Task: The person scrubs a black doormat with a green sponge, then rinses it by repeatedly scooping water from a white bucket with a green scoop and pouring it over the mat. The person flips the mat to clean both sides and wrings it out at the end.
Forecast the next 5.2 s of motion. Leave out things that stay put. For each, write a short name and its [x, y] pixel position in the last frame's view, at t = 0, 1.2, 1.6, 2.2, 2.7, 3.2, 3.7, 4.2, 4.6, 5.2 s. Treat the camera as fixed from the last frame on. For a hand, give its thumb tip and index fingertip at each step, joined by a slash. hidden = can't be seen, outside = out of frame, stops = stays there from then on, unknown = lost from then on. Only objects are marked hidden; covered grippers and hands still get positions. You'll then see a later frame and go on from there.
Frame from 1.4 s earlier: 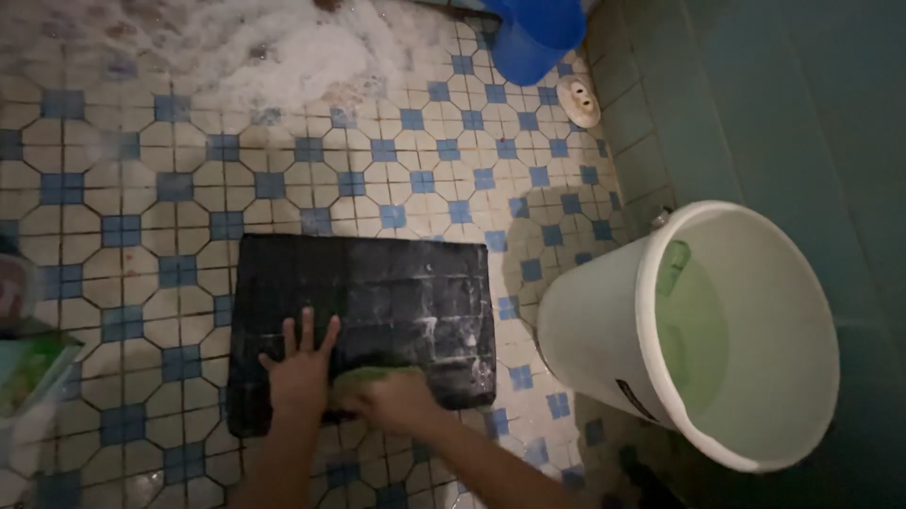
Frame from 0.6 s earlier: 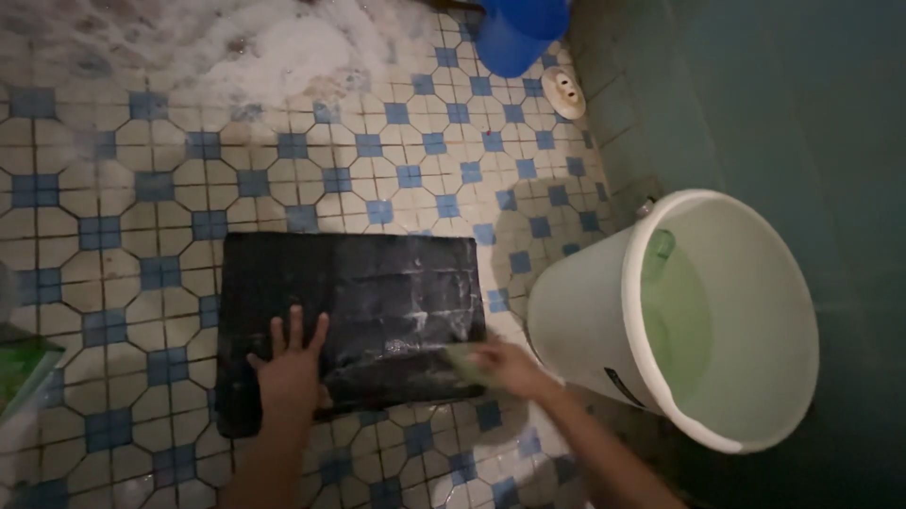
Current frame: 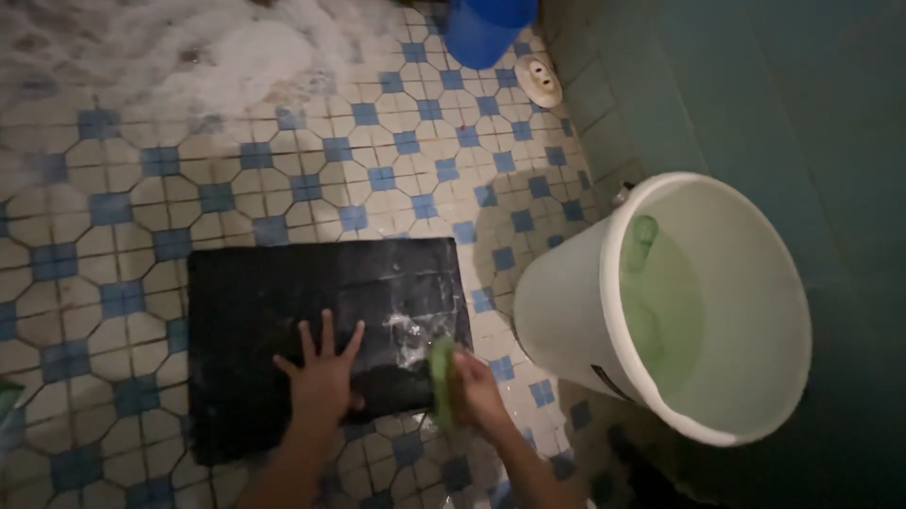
green scrub brush: [444, 382] [459, 335] [454, 274] [440, 264] [417, 280] [399, 317] [411, 370] [373, 285] [384, 375] [385, 366]
left hand: [360, 402]/[359, 319] [363, 406]/[368, 324] [360, 404]/[366, 320] [366, 405]/[368, 321] [362, 403]/[368, 317] [361, 400]/[364, 315] [358, 400]/[362, 315] [306, 396]/[303, 309] stops
right hand: [450, 356]/[444, 373] [479, 305]/[474, 331] [471, 249]/[462, 270] [454, 234]/[443, 250] [436, 241]/[428, 268] [410, 290]/[405, 290] [420, 351]/[415, 366] [378, 248]/[375, 261] [393, 343]/[385, 341] [397, 334]/[393, 352]

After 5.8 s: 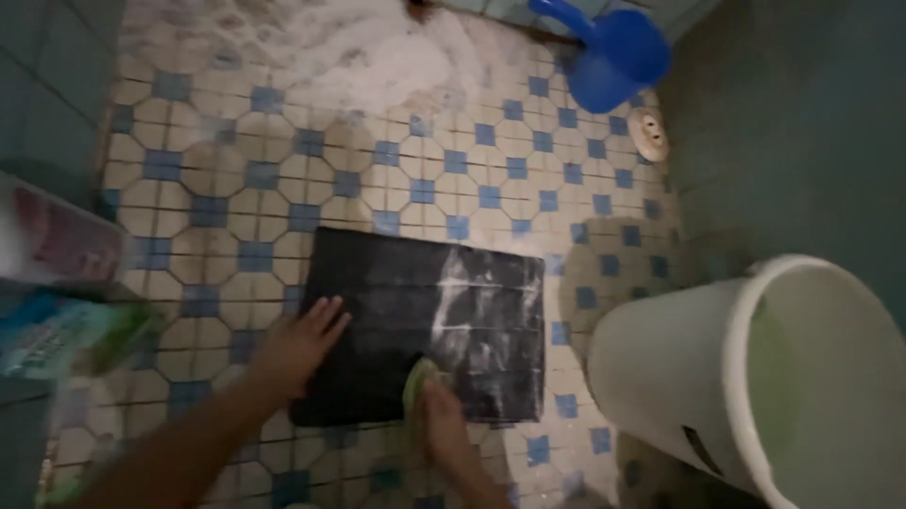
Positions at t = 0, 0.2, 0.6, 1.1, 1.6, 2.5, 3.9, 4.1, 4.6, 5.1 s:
green scrub brush: [416, 400] [409, 322] [396, 392] [389, 361] [387, 272] [472, 281] [472, 350] [399, 335] [467, 384] [384, 375]
left hand: [295, 399]/[345, 316] [314, 363]/[355, 308] [320, 361]/[353, 307] [328, 335]/[339, 299] [328, 334]/[339, 296] [332, 333]/[340, 297] [308, 370]/[310, 340] [298, 392]/[313, 349] [286, 402]/[293, 365] [279, 400]/[281, 392]
right hand: [428, 383]/[423, 405] [423, 289]/[419, 315] [402, 368]/[392, 370] [391, 341]/[378, 342] [378, 263]/[368, 256] [461, 264]/[457, 277] [475, 354]/[488, 367] [393, 338]/[387, 336] [464, 385]/[457, 384] [381, 388]/[379, 385]

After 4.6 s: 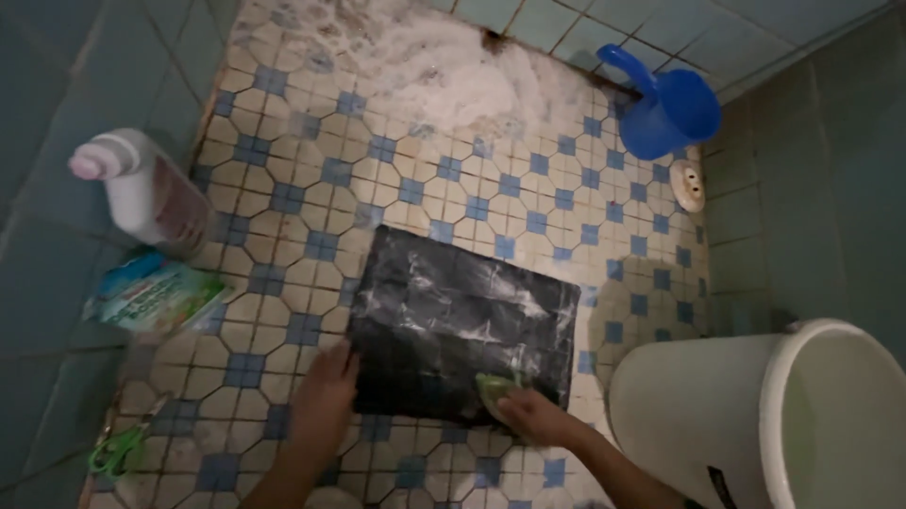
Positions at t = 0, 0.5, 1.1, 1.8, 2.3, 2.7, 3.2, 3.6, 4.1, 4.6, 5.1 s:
green scrub brush: [500, 399] [426, 377] [438, 400] [470, 414] [415, 388] [458, 379] [542, 411] [444, 327] [515, 377] [536, 417] [541, 429]
left hand: [338, 388]/[350, 354] [330, 385]/[333, 378] [345, 356]/[355, 346] [356, 341]/[354, 343] [356, 346]/[359, 341] [356, 343]/[354, 345] [356, 344]/[355, 345] [361, 346]/[370, 340] [399, 381]/[434, 339] [401, 385]/[435, 343] [398, 387]/[432, 346]
right hand: [499, 398]/[489, 398] [424, 389]/[418, 387] [431, 420]/[420, 413] [463, 442]/[448, 428] [408, 403]/[398, 397] [448, 388]/[438, 390] [533, 402]/[519, 412] [434, 336]/[426, 340] [514, 367]/[509, 388] [546, 390]/[528, 408] [563, 407]/[540, 411]

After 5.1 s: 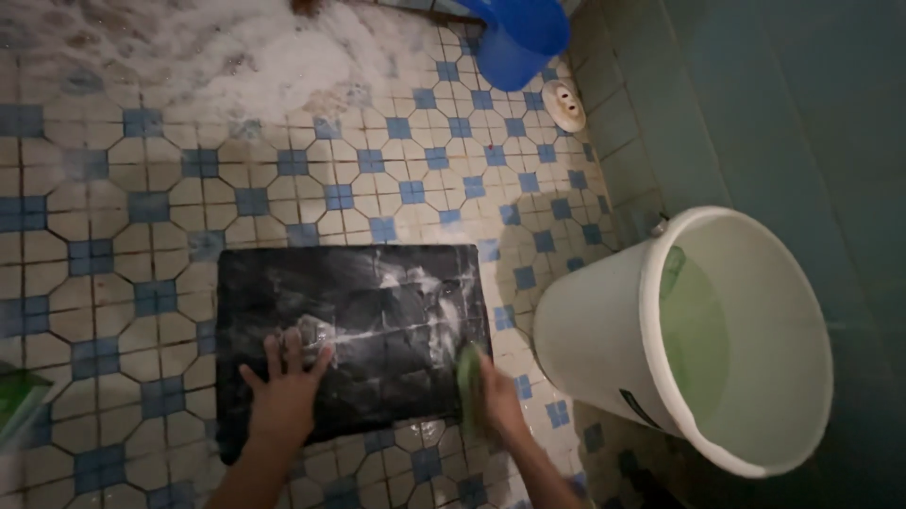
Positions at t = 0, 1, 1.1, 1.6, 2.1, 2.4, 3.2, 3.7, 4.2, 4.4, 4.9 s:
green scrub brush: [470, 386] [513, 372] [515, 380] [514, 391] stops
translucent green water scoop: [674, 342] [674, 342] [674, 342] [674, 342] [674, 342] [645, 347] [696, 333] [766, 331] [806, 401] [736, 410] [515, 366]
left hand: [300, 400]/[328, 345] [305, 406]/[330, 338] [307, 414]/[332, 342] [366, 392]/[368, 365] [492, 387]/[483, 363] [498, 416]/[482, 395] [476, 383]/[453, 363] [444, 333]/[435, 334] [478, 338]/[488, 341] [459, 328]/[467, 329] [383, 331]/[378, 336]
right hand: [485, 358]/[468, 367] [516, 362]/[517, 364] [524, 370]/[527, 372] [565, 379]/[552, 351] [638, 321]/[630, 295] [610, 318]/[606, 305] [687, 347]/[683, 358] [705, 351]/[703, 375] [708, 409]/[709, 440] [653, 417]/[655, 453] [499, 411]/[499, 420]

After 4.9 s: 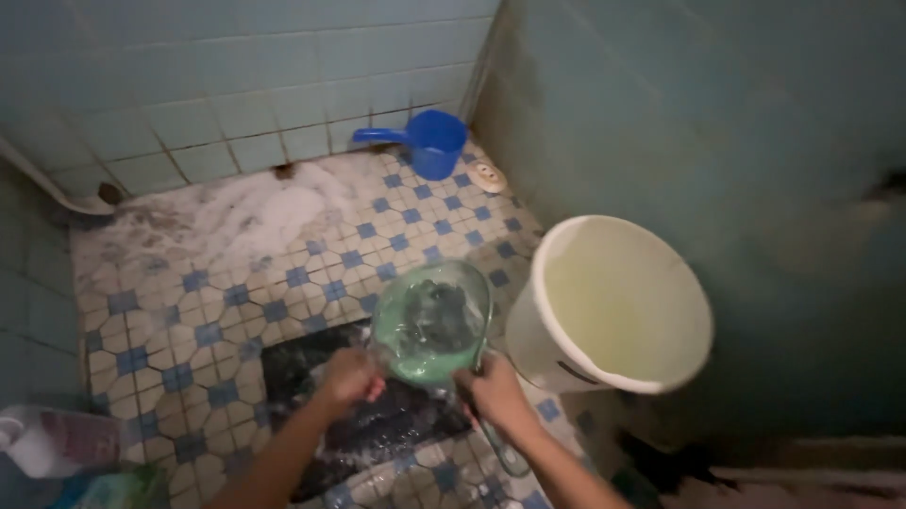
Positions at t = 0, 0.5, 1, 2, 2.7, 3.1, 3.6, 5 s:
translucent green water scoop: [433, 322] [401, 333] [403, 324] [425, 306] [471, 246] [617, 259] [593, 283] [418, 344]
left hand: [384, 361]/[383, 368] [369, 377]/[361, 377] [347, 336]/[359, 359] [405, 329]/[395, 258] [398, 344]/[385, 318] [306, 468]/[310, 432] [315, 477]/[316, 428] [299, 465]/[304, 423]
right hand: [457, 373]/[461, 381] [428, 383]/[432, 385] [420, 369]/[423, 382] [452, 347]/[445, 345] [491, 313]/[484, 322] [628, 301]/[626, 310] [611, 310]/[609, 321] [453, 403]/[454, 405]

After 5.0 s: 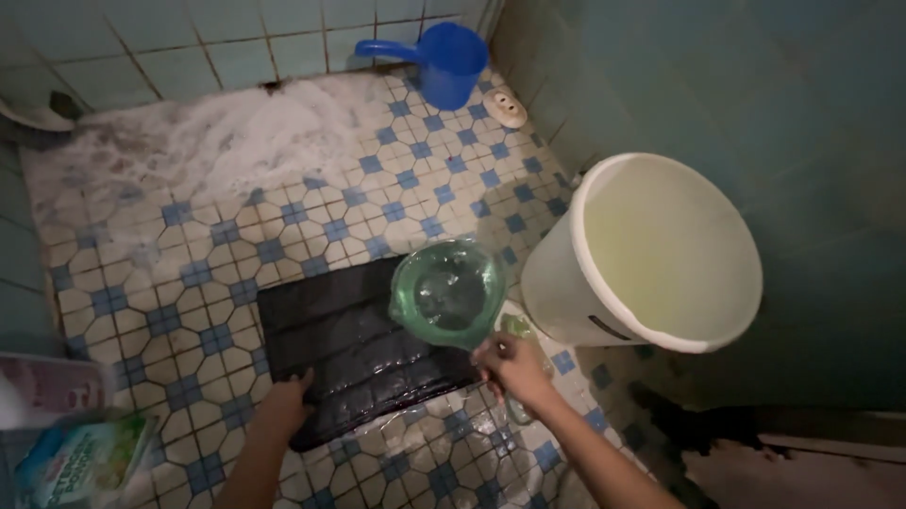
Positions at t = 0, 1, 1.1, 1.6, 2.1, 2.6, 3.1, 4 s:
black doormat: [369, 344] [369, 344] [369, 344] [369, 344] [369, 344] [369, 344] [373, 332] [406, 358]
translucent green water scoop: [447, 291] [400, 321] [395, 325] [424, 277] [657, 205] [646, 267] stops
left hand: [309, 411]/[312, 369] [315, 410]/[313, 368] [314, 416]/[310, 374] [309, 412]/[308, 367] [321, 427]/[308, 365] [335, 431]/[302, 367] [295, 389]/[267, 375] [347, 396]/[335, 386]
right hand: [480, 354]/[480, 356] [441, 383]/[446, 371] [439, 385]/[445, 373] [456, 346]/[460, 344] [632, 252]/[622, 254] [554, 290]/[548, 290] [465, 337]/[491, 318] [439, 388]/[438, 363]

